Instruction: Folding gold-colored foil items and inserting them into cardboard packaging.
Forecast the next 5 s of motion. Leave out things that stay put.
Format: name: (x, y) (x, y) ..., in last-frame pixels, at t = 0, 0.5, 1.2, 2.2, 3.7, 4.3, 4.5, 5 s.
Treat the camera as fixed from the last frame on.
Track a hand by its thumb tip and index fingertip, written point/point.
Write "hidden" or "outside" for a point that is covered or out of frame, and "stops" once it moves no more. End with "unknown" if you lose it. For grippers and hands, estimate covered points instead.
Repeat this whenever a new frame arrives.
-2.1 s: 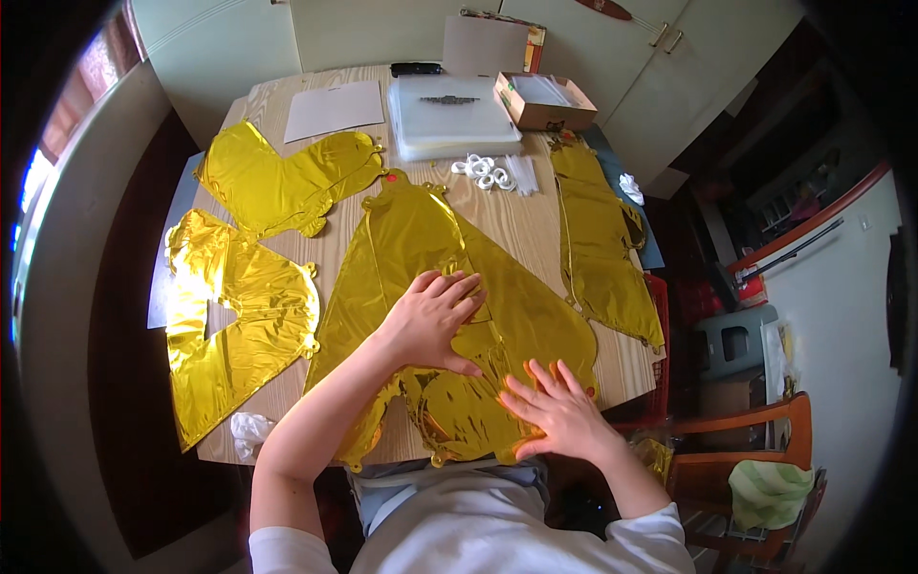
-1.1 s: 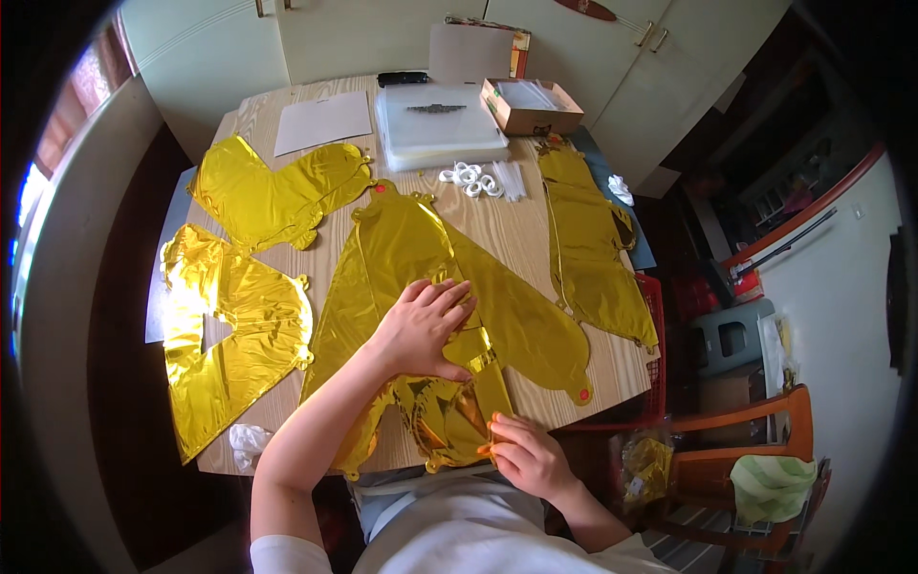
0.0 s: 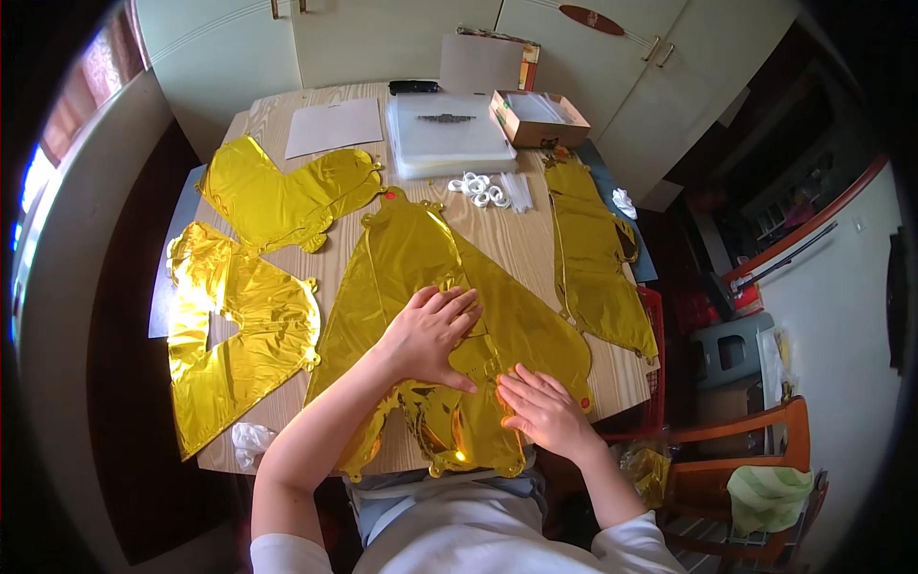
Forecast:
right hand: (506, 423)/(502, 389) (505, 428)/(495, 360) (526, 449)/(513, 435) (497, 402)/(488, 371) (475, 411)/(461, 377) (552, 364)/(577, 335) (557, 367)/(580, 341) (557, 370)/(572, 353)

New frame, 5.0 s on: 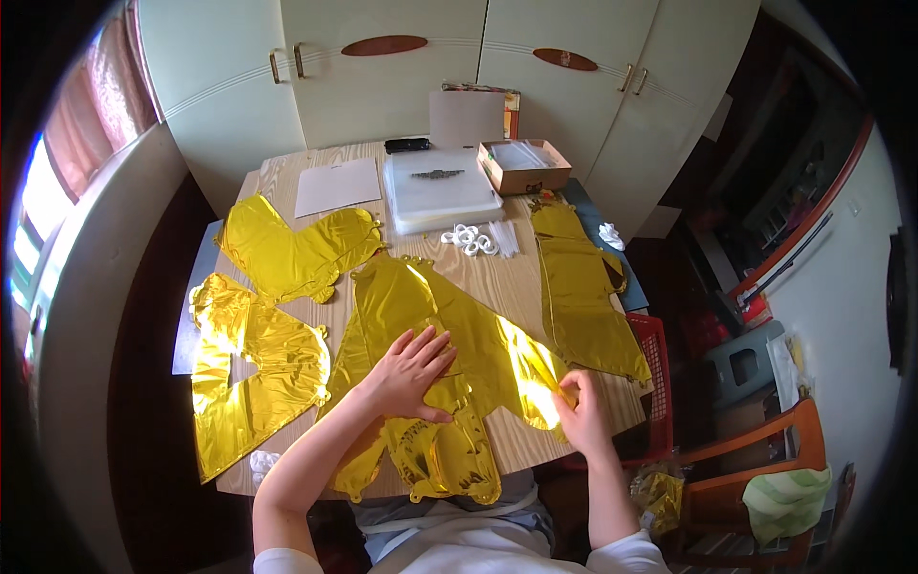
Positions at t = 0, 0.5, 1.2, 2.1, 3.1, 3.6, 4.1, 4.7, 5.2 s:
left hand: (450, 420)/(451, 346) (436, 351)/(430, 349) (430, 368)/(416, 360) (451, 294)/(432, 295) (476, 398)/(485, 355) (479, 404)/(474, 370) (462, 319)/(449, 315) (459, 341)/(439, 274) (458, 347)/(438, 277)
right hand: (550, 400)/(563, 383) (447, 444)/(431, 418) (497, 412)/(478, 399) (496, 414)/(482, 406) (494, 416)/(482, 410) (497, 415)/(483, 410) (496, 415)/(483, 410) (497, 392)/(478, 389) (495, 410)/(479, 397)

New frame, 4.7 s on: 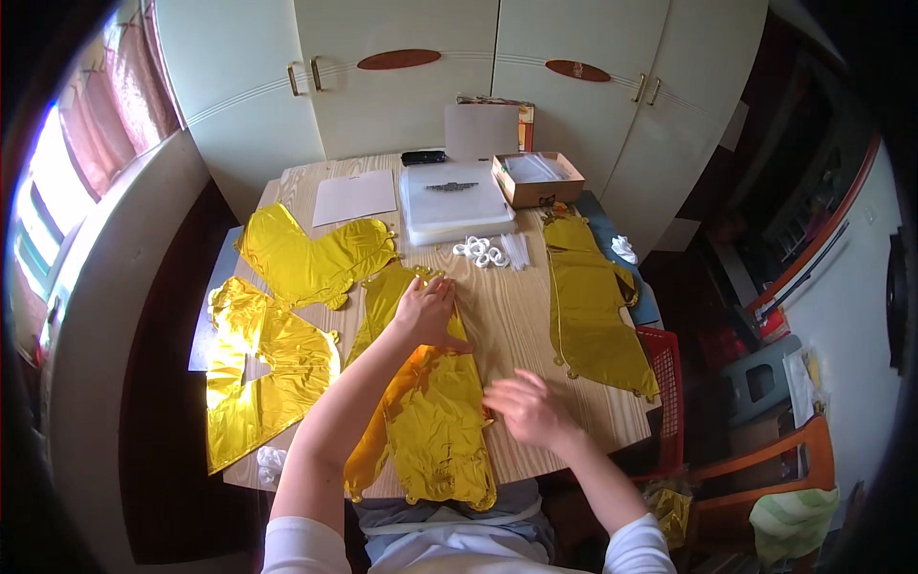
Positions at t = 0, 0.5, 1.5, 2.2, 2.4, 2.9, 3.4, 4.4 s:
left hand: (467, 351)/(449, 285) (465, 357)/(448, 288) (419, 325)/(410, 290) (405, 395)/(390, 355) (418, 395)/(396, 346) (389, 422)/(380, 387) (404, 435)/(398, 399) (414, 431)/(404, 387)
right hand: (501, 402)/(483, 398) (498, 420)/(483, 406) (507, 425)/(490, 410) (467, 370)/(469, 335) unknown

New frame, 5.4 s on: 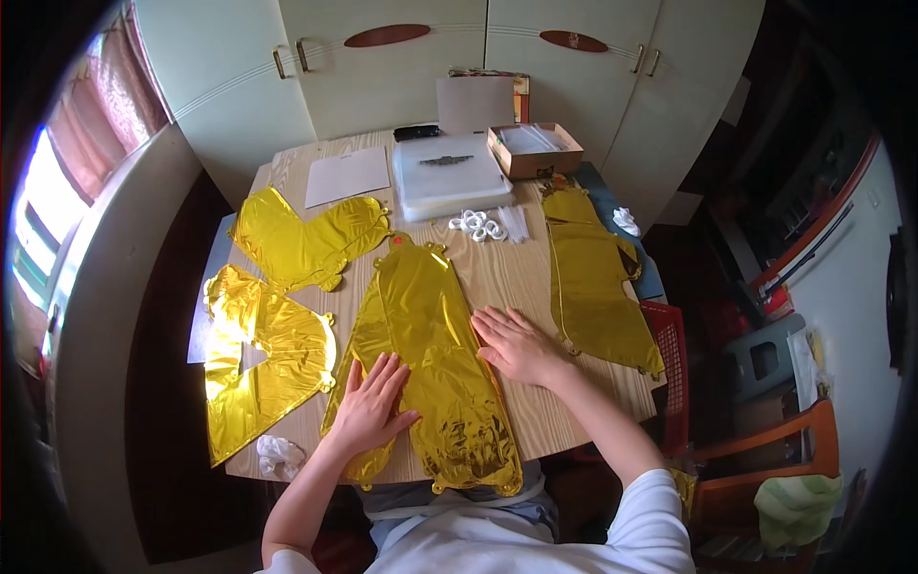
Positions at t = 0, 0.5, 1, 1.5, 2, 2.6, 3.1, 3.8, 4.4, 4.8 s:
left hand: (418, 414)/(401, 365) (419, 417)/(402, 364) (465, 359)/(465, 318) (462, 307)/(453, 266) unknown
right hand: (480, 351)/(475, 316) (467, 370)/(464, 324) (466, 374)/(464, 323) (466, 373)/(465, 327) (496, 388)/(480, 368) (502, 403)/(484, 382) (501, 398)/(484, 372) (458, 377)/(446, 335) (467, 366)/(457, 342) (471, 368)/(461, 366)

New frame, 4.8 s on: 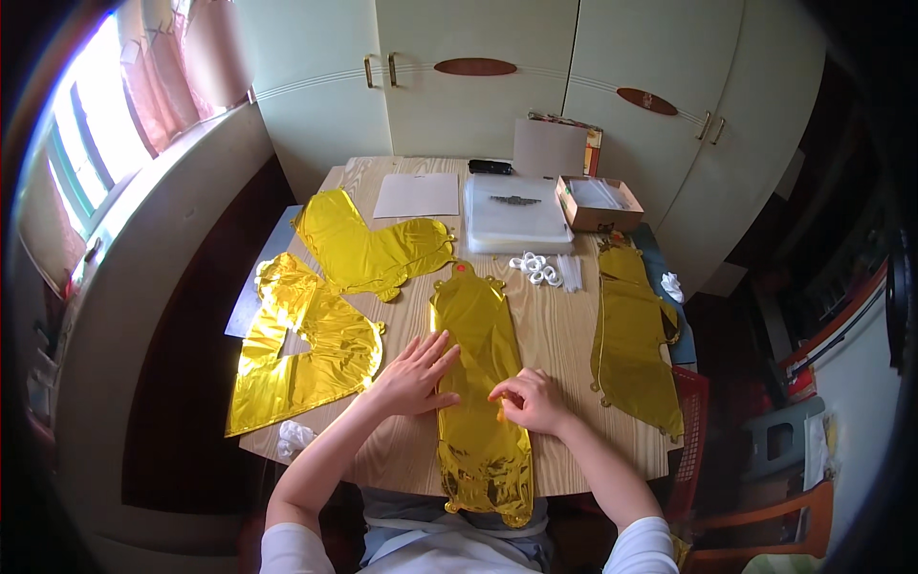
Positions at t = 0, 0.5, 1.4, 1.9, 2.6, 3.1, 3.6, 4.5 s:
right hand: (506, 401)/(498, 397) (507, 406)/(499, 405) (504, 406)/(491, 402) (464, 435)/(441, 416) (464, 448)/(446, 425) (481, 425)/(463, 404) (482, 427)/(465, 403) (481, 433)/(464, 413)

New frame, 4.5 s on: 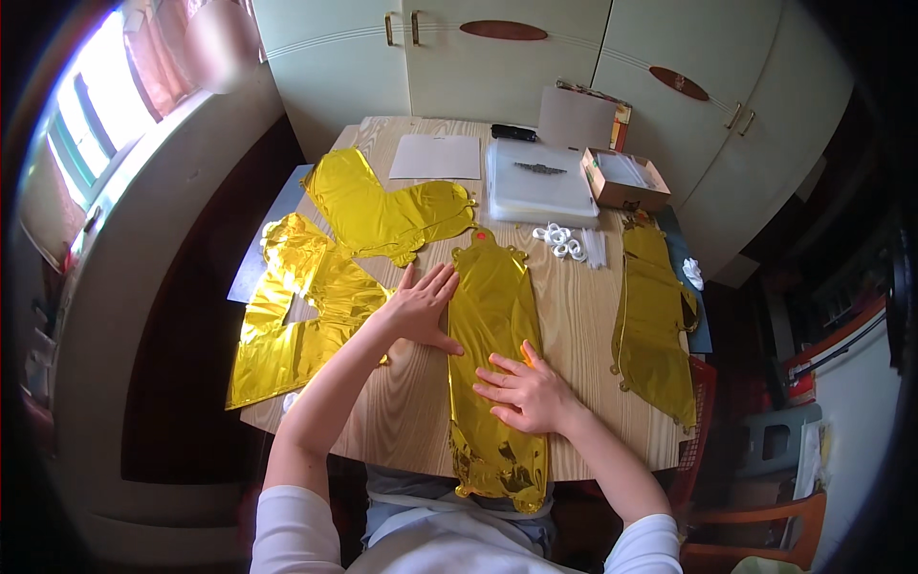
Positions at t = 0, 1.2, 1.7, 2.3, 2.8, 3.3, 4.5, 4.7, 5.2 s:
gold foil letter balloon: (495, 362) (489, 385) stops
cardboard backing card: (436, 156) (436, 156) (441, 152) (496, 183) (498, 328) (499, 339) (494, 336) stops
left hand: (457, 355)/(452, 272) (445, 210)/(438, 196) (457, 180)/(452, 172) (468, 206)/(461, 205) (514, 380)/(511, 364) (465, 368)/(482, 343) (463, 387)/(480, 373) stops
right hand: (495, 410)/(478, 388) (465, 445)/(439, 425) (467, 456)/(441, 431) (470, 438)/(447, 412) (542, 343)/(553, 322) (541, 362)/(549, 338) (530, 371)/(521, 356) stops

